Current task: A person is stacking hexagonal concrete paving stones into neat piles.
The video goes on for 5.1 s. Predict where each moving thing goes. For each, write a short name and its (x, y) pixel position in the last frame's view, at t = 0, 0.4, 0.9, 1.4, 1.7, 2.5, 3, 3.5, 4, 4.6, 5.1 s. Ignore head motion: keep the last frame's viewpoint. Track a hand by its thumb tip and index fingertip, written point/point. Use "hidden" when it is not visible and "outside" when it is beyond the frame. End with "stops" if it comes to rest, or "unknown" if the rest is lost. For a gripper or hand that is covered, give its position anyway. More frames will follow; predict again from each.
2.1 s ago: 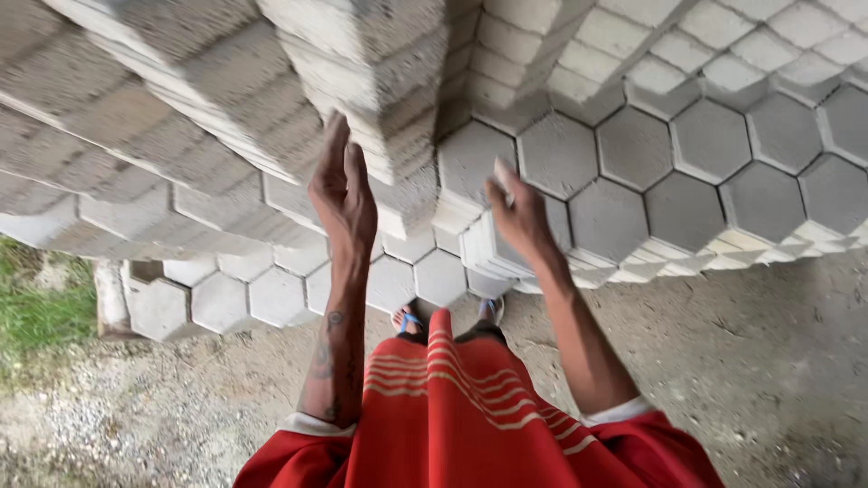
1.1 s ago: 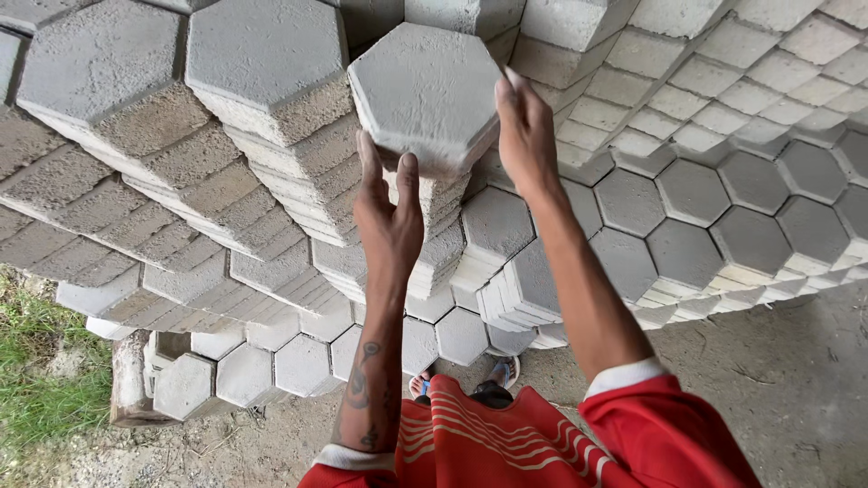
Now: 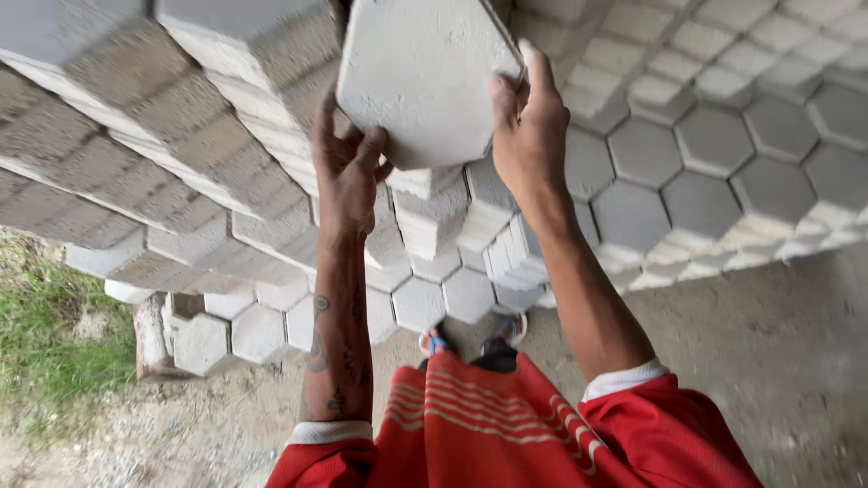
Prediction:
hexagonal concrete paving stone: (427, 77) (477, 256) (464, 332) (458, 294) (460, 282) stops
hexagonal concrete paving stone: hidden hidden hidden hidden hidden hidden (411, 49) (413, 78) (423, 93) (424, 112) (454, 231)
left hand: (380, 130)/(339, 83) (438, 267)/(420, 239) (448, 321)/(441, 308) (441, 292)/(431, 280) (439, 282)/(441, 279) (443, 306)/(438, 309) (393, 227)/(395, 220) (374, 151)/(362, 122) (393, 125)/(392, 125) (386, 148)/(355, 127) (402, 247)/(392, 222)
right hand: (502, 82)/(519, 43) (526, 267)/(546, 245) (488, 331)/(500, 329) (484, 290)/(492, 288) (483, 291)/(474, 292) (481, 306)/(480, 313) (495, 194)/(489, 191) (457, 102)/(448, 119) (491, 50)/(486, 46) (484, 57)/(487, 72) (512, 248)/(519, 227)

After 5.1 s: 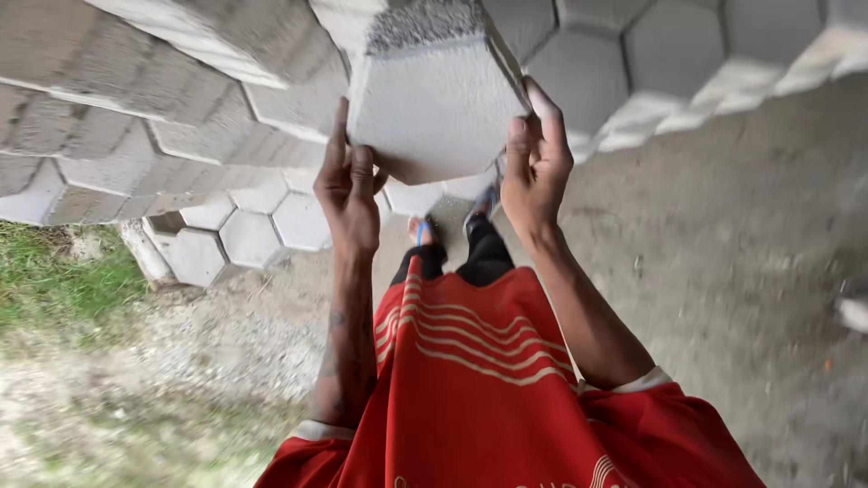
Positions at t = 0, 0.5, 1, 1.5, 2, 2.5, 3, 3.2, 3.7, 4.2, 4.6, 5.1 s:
hexagonal concrete paving stone: (434, 102) (465, 193) (463, 149) (467, 137) stops
left hand: (360, 146)/(341, 105) (438, 193)/(426, 182) (439, 155)/(421, 148) (439, 145)/(439, 158) (434, 177)/(434, 179) (366, 115)/(401, 108) (317, 42)/outside (304, 12)/outside outside (334, 6)/outside outside (330, 1)/outside
right hand: (520, 122)/(529, 85) (489, 200)/(504, 191) (485, 161)/(494, 162) (491, 159)/(484, 163) (504, 178)/(502, 182) (482, 47)/(483, 39) outside outside outside outside outside outside

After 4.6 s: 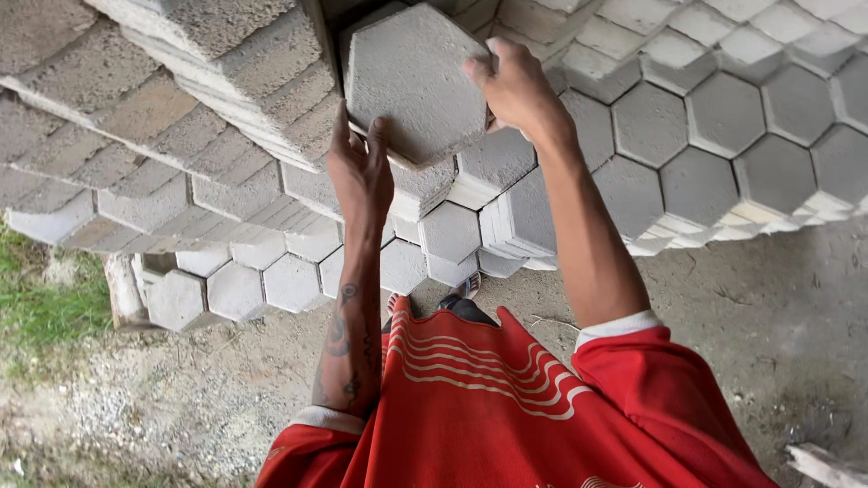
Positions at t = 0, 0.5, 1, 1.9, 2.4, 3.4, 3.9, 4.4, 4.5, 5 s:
hexagonal concrete paving stone: (416, 81) (418, 85) (419, 181) (456, 251) (451, 237) (456, 229) stops
hexagonal concrete paving stone: hidden hidden hidden hidden hidden (403, 69) (403, 69) (418, 85) (421, 88) (418, 113)
left hand: (378, 121)/(342, 100) (372, 129)/(342, 100) (384, 173)/(373, 155) (440, 229)/(431, 226) (430, 227)/(436, 231) (399, 219)/(403, 213) (383, 154)/(371, 134) (381, 125)/(360, 107) (383, 121)/(355, 106) (377, 141)/(358, 125)
right hand: (468, 60)/(479, 54) (474, 81)/(492, 54) (490, 186)/(492, 207) (478, 259)/(491, 247) (478, 251)/(480, 249) (488, 260)/(475, 268) (484, 79)/(478, 73) (471, 143)/(468, 134) (507, 119)/(492, 119) (472, 76)/(475, 67)

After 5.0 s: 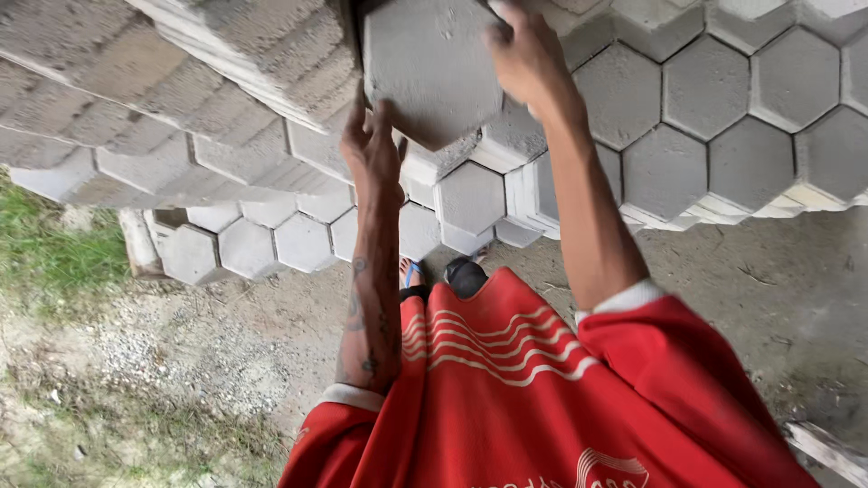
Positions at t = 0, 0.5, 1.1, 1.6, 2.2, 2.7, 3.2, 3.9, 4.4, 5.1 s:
hexagonal concrete paving stone: (431, 68) (452, 206) (469, 238) (479, 207) (482, 188) (476, 197) stops
hexagonal concrete paving stone: hidden hidden (415, 68) (415, 68) (415, 68) (415, 68) (415, 68) (427, 72) (428, 75) (444, 161)
left hand: (382, 102)/(361, 81) (408, 212)/(394, 183) (441, 231)/(434, 212) (444, 216)/(439, 212) (444, 199)/(449, 202) (452, 212)/(444, 194) (431, 163)/(440, 175) (393, 105)/(399, 115) (387, 114)/(382, 99) (383, 170)/(387, 148)
right hand: (499, 26)/(504, 13) (489, 236)/(512, 204) (496, 244)/(512, 240) (505, 219)/(508, 229) (498, 220)/(497, 223) (503, 224)/(506, 227) (488, 95)/(494, 92) (503, 87)/(505, 90) (451, 25)/(458, 12) (499, 159)/(501, 138)

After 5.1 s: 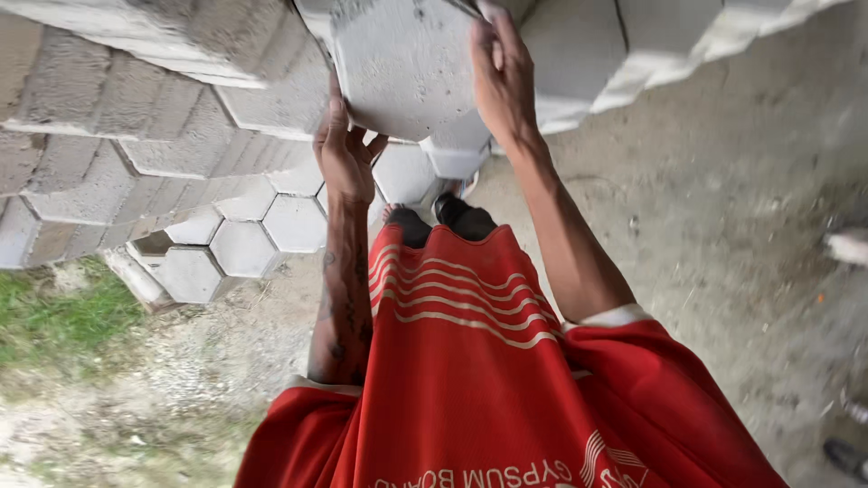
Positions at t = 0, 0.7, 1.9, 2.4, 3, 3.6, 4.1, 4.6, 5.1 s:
hexagonal concrete paving stone: (407, 68) (472, 156) (470, 98) (480, 97) (476, 77) stops
hexagonal concrete paving stone: hidden outside outside outside outside outside outside (372, 8) (381, 27)
left hand: (339, 104)/(334, 78) (432, 143)/(424, 138) (432, 115)/(436, 117) (433, 127)/(424, 121) (528, 83)/(523, 81) (526, 81)/(522, 79) (380, 84)/(379, 77) (334, 55)/(331, 43) (342, 63)/(345, 64)
right hand: (477, 32)/(469, 6) (508, 149)/(515, 147) (504, 127)/(496, 130) (516, 121)/(534, 126) (605, 82)/(596, 83) (604, 82)/(594, 84) (485, 10)/outside (416, 58)/(429, 72) outside

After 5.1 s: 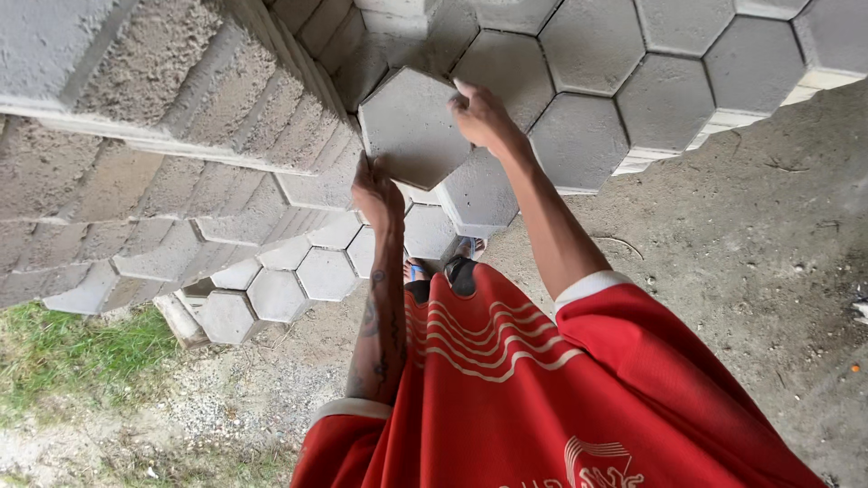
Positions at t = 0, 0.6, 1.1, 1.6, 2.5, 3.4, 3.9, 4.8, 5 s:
hexagonal concrete paving stone: (414, 129) (486, 206) (493, 209) (487, 184) (526, 186) hidden hidden hidden hidden
left hand: (380, 162)/(382, 162) (457, 202)/(440, 193) (451, 222)/(455, 217) (443, 205)/(453, 203) (645, 203)/(644, 199) outside outside outside outside
right hand: (454, 105)/(459, 78) (521, 218)/(538, 200) (532, 220)/(522, 233) (530, 203)/(522, 212) (732, 217)/(709, 216) outside outside outside outside

